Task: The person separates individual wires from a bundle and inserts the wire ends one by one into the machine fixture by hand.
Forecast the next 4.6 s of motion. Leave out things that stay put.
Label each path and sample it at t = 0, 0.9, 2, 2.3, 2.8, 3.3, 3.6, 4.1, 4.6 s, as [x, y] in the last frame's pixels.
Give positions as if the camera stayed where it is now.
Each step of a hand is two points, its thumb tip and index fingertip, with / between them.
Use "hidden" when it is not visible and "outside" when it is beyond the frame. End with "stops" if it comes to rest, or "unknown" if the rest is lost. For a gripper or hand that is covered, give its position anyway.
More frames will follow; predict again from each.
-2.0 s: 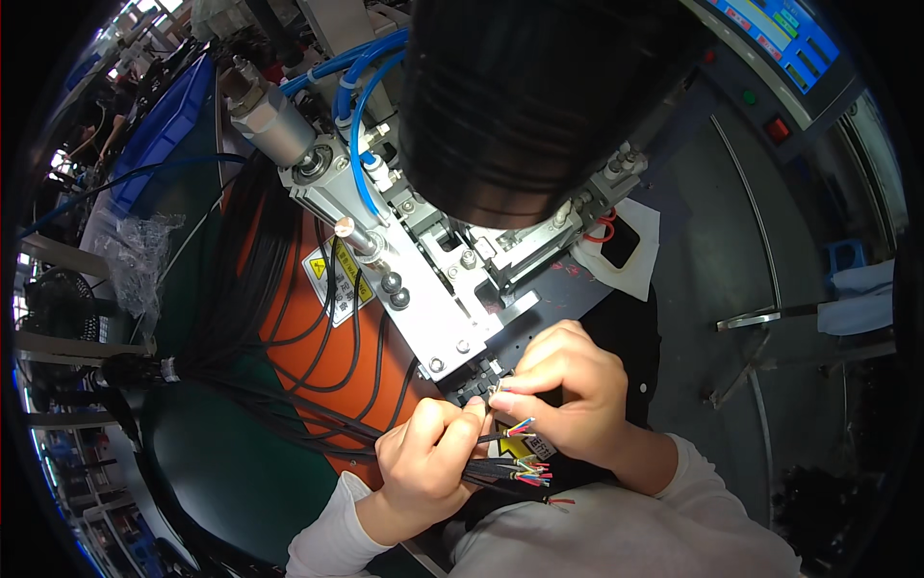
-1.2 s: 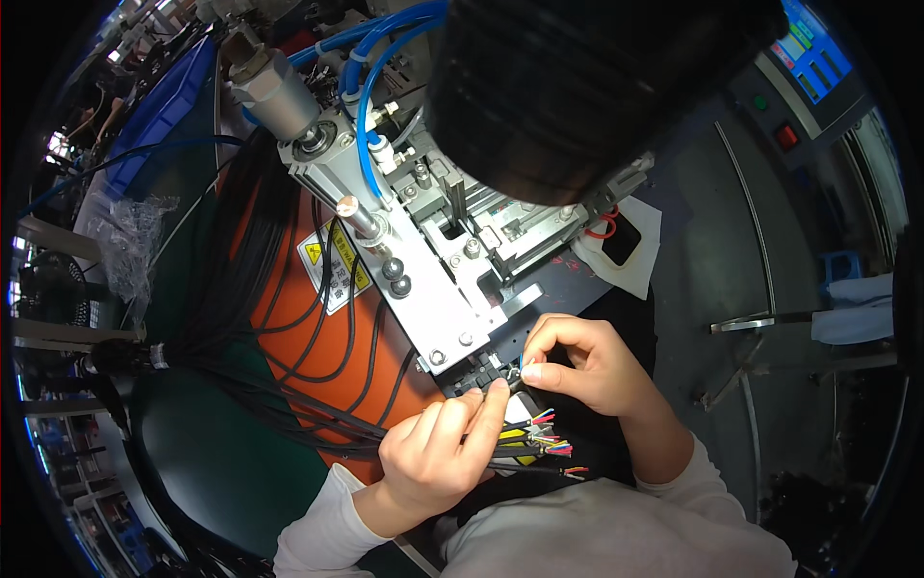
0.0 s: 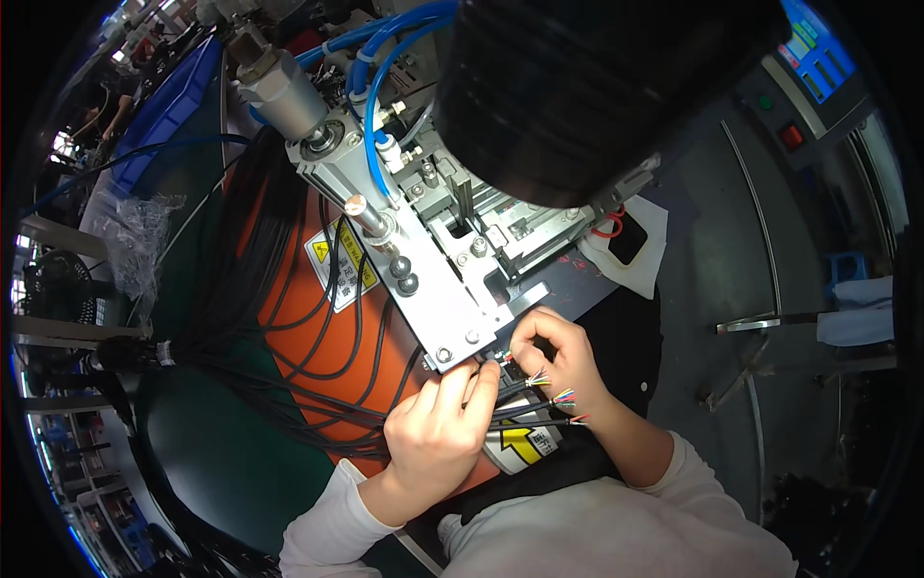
left hand: [471, 393]/[488, 362] [504, 414]/[504, 371] [487, 413]/[484, 396] [476, 410]/[489, 381] [477, 412]/[496, 374] [475, 406]/[498, 365] [471, 397]/[489, 364] [457, 398]/[453, 379] [498, 418]/[491, 388]
right hand: [514, 349]/[518, 350] [529, 420]/[533, 405] [509, 390]/[530, 377] [519, 401]/[540, 385] [527, 378]/[528, 366] [512, 357]/[521, 355] [511, 352]/[517, 353] [521, 398]/[515, 369] [499, 389]/[506, 370]

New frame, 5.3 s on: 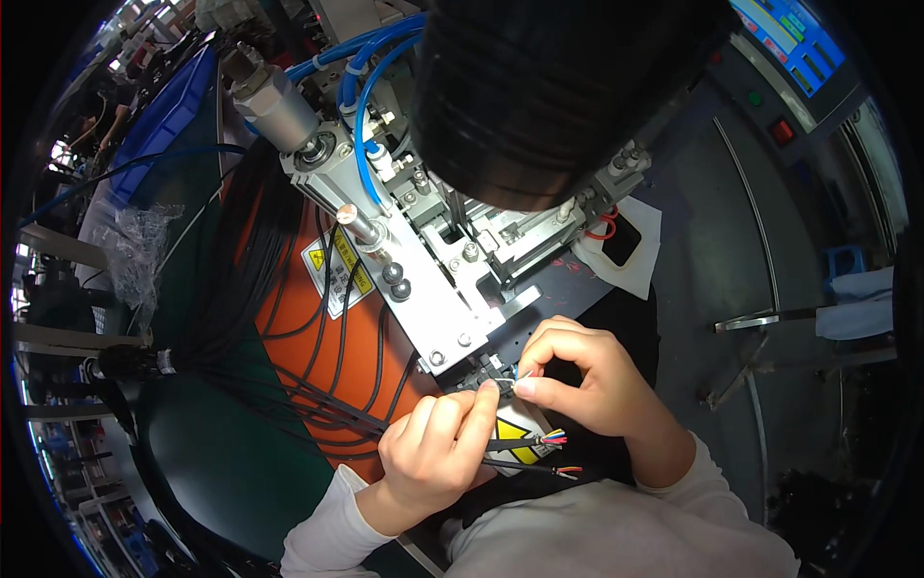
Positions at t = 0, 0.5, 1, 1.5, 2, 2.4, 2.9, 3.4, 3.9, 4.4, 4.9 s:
left hand: [486, 420]/[488, 383] [479, 410]/[503, 374] [471, 398]/[496, 365] [476, 402]/[488, 370] [463, 404]/[476, 375] [482, 414]/[482, 389] [505, 430]/[493, 392] [509, 429]/[488, 401] [488, 424]/[481, 390] [486, 411]/[507, 381] [470, 400]/[495, 369]
right hand: [517, 390]/[527, 380] [510, 363]/[517, 357] [509, 355]/[517, 353] [510, 358]/[516, 357] [498, 354]/[504, 347] [528, 432]/[525, 419] [507, 413]/[523, 380] [502, 408]/[507, 391] [514, 391]/[530, 381] [518, 376]/[531, 371] [510, 359]/[517, 354]

